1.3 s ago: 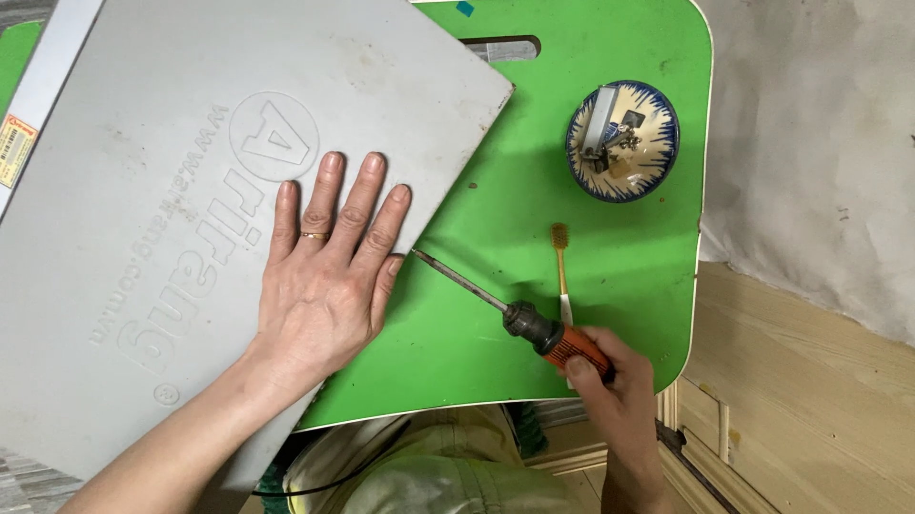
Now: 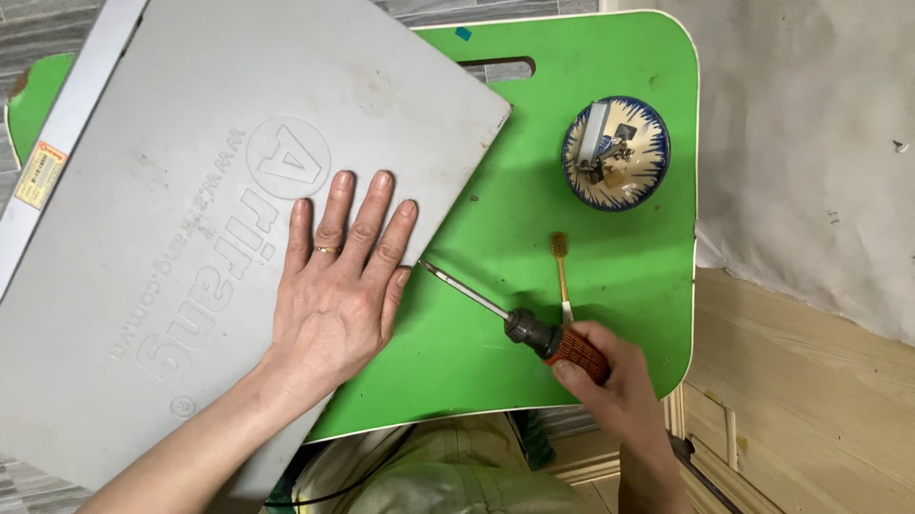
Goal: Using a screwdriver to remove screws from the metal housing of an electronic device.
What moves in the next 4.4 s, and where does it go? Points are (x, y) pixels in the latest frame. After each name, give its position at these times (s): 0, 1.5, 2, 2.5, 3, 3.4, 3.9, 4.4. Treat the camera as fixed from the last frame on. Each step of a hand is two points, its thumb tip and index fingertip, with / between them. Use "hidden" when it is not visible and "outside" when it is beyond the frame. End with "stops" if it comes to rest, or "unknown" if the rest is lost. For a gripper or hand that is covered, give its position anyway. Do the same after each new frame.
right hand: (556, 374)/(552, 335) (557, 373)/(573, 330) (564, 362)/(559, 337) (561, 365)/(550, 340) (557, 373)/(560, 330) (542, 384)/(532, 356) (551, 386)/(553, 343) (540, 389)/(534, 349)

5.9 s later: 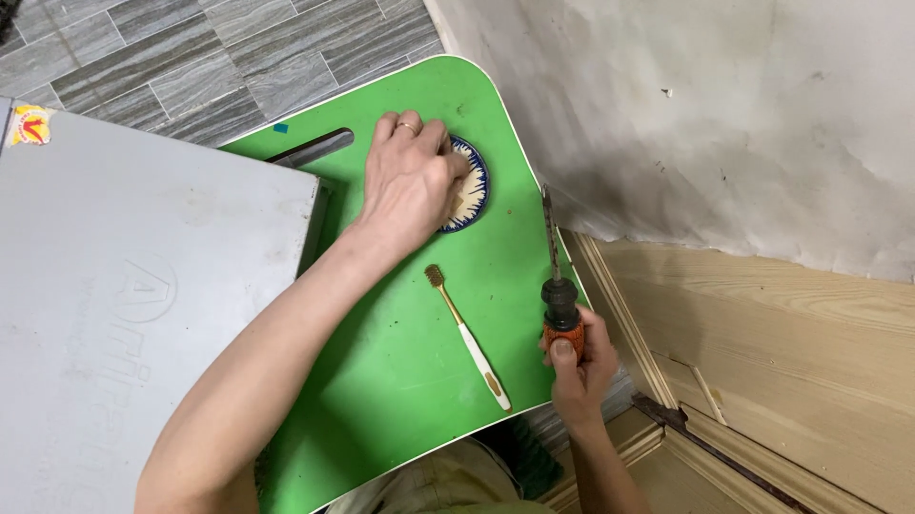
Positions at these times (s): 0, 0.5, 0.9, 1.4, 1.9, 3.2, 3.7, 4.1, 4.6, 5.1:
orange and black screwdriver: (558, 287) (554, 290) (551, 291) (548, 291) (549, 292) (549, 294) (547, 312) (423, 396) (474, 384) (488, 404)
small metal screw: hidden hidden hidden hidden hidden (421, 196) (424, 330) (426, 430) (400, 399) (371, 363)
white rectangular plastic piece: (424, 175) (428, 179) (430, 174) (438, 167) (446, 160) (449, 174) stops
left hand: (461, 176)/(461, 178) (412, 165)/(418, 160) (426, 190)/(429, 166) (427, 200)/(431, 156) (441, 165)/(437, 157) (406, 202)/(413, 202) (417, 303)/(435, 295) (414, 440)/(431, 429) (396, 387)/(405, 377) (357, 368)/(375, 350)
right hand: (562, 336)/(560, 308) (555, 342)/(561, 306) (553, 344)/(561, 308) (550, 343)/(561, 307) (550, 345)/(559, 310) (549, 346)/(560, 311) (550, 369)/(557, 328) (434, 456)/(454, 388) (493, 437)/(493, 391) (519, 448)/(526, 400)

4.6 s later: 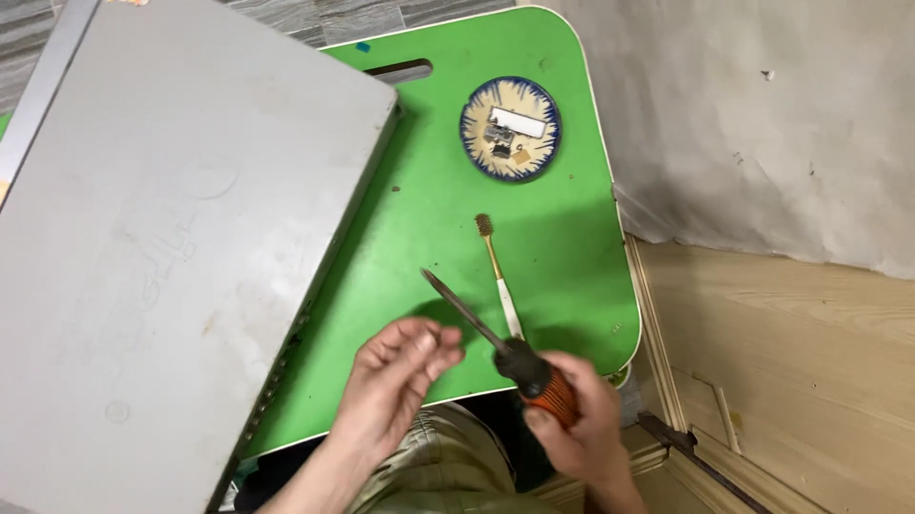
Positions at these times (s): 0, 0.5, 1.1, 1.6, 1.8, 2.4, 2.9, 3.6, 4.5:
orange and black screwdriver: (510, 356) (520, 380) (522, 385) (515, 382) (516, 380) (600, 335) (580, 328) (512, 232) (500, 218)
small metal screw: (433, 358) (410, 316) (408, 314) (418, 307) (425, 299) (569, 216) (499, 236) (418, 153) (406, 144)
left hand: (432, 345)/(442, 336) (395, 318)/(416, 303) (407, 324)/(424, 309) (418, 325)/(433, 308) (425, 321)/(440, 296) (378, 313)/(393, 237) (441, 189)/(517, 76) (375, 102)/(372, 97) (357, 89)/(348, 80)
right hand: (524, 412)/(530, 366) (547, 430)/(563, 381) (543, 433)/(561, 388) (530, 426)/(538, 389) (535, 428)/(533, 391) (612, 388)/(610, 342) (594, 369)/(606, 327) (528, 269)/(545, 230) (516, 253)/(532, 218)

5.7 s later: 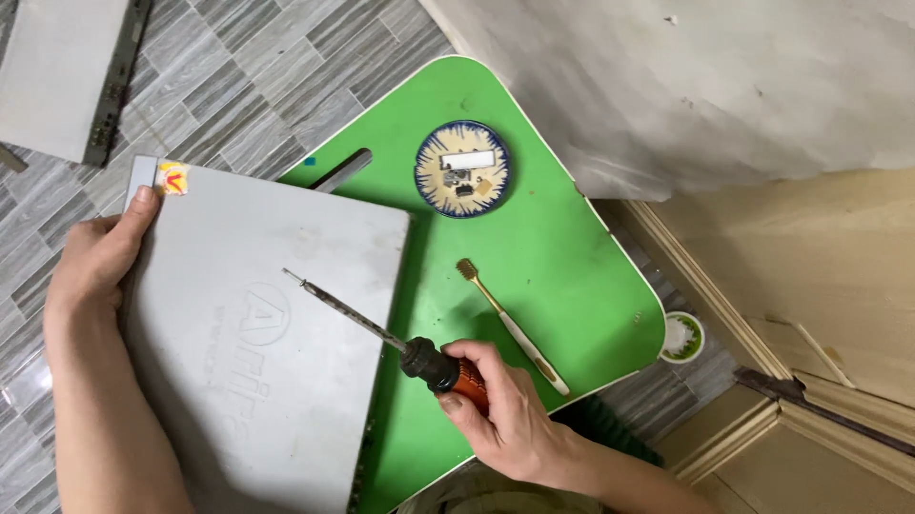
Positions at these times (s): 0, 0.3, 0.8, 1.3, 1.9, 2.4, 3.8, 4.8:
orange and black screwdriver: (412, 354) (474, 364) (569, 269) (550, 250) (546, 246) (544, 246) (547, 260) (551, 249)
gray Arirang electronic device: (240, 364) (241, 363) (233, 348) (241, 345) stops
small metal screw: (292, 274) (349, 299) (463, 226) (437, 214) (434, 208) (437, 208) (449, 213) (451, 215)
left hand: (152, 189)/(142, 230) (169, 181)/(164, 217) (409, 233)/(388, 162) (410, 228)/(400, 181) (414, 225)/(404, 179) (415, 223)/(406, 177) (418, 227)/(411, 182) (425, 228)/(416, 181)
right hand: (440, 398)/(447, 355) (509, 398)/(507, 359) (605, 302)/(608, 263) (581, 276)/(586, 241) (576, 271)/(581, 237) (574, 272)/(578, 238) (580, 285)/(585, 255) (596, 277)/(598, 236)

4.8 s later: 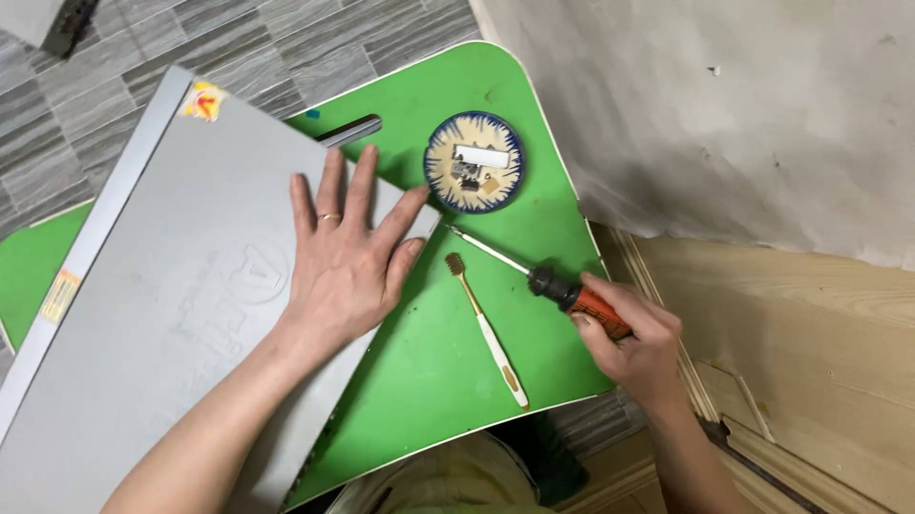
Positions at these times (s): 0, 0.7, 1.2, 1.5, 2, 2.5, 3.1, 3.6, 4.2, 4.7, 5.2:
right hand: (579, 318)/(590, 278) (588, 333)/(602, 283) (580, 310)/(608, 272) (579, 306)/(610, 266) (580, 321)/(598, 283) (590, 324)/(610, 286) (575, 322)/(610, 271) (574, 327)/(602, 279) (575, 347)/(598, 299) (584, 346)/(603, 292) (588, 316)/(598, 280)

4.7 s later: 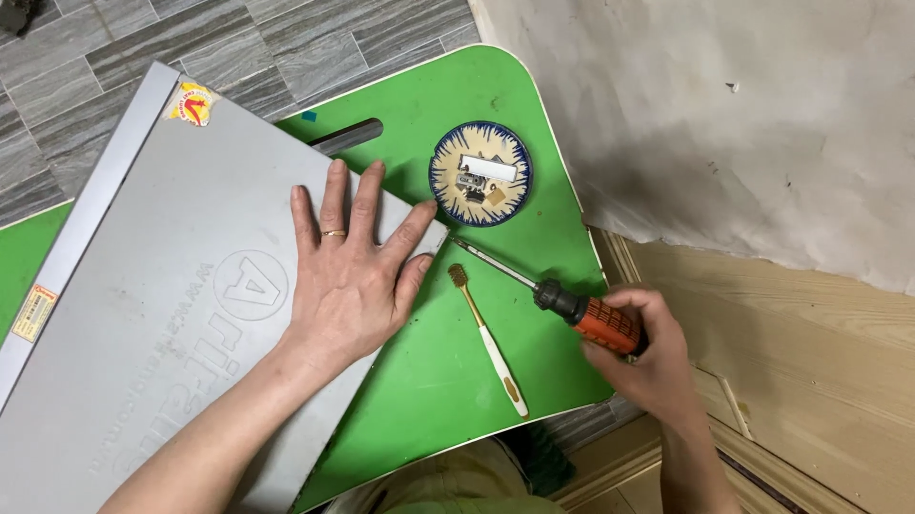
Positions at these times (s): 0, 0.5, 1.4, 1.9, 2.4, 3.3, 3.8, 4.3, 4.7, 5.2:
left hand: (430, 256)/(429, 201) (431, 243)/(428, 214) (433, 242)/(428, 213) (437, 241)/(429, 217) stops
right hand: (583, 352)/(603, 301) (589, 324)/(599, 288) (592, 321)/(585, 302) (580, 319)/(583, 298) (581, 312)/(577, 296) (587, 312)/(577, 314) (580, 320)/(584, 297) (572, 328)/(582, 295) (570, 333)/(581, 301) (566, 332)/(577, 291)

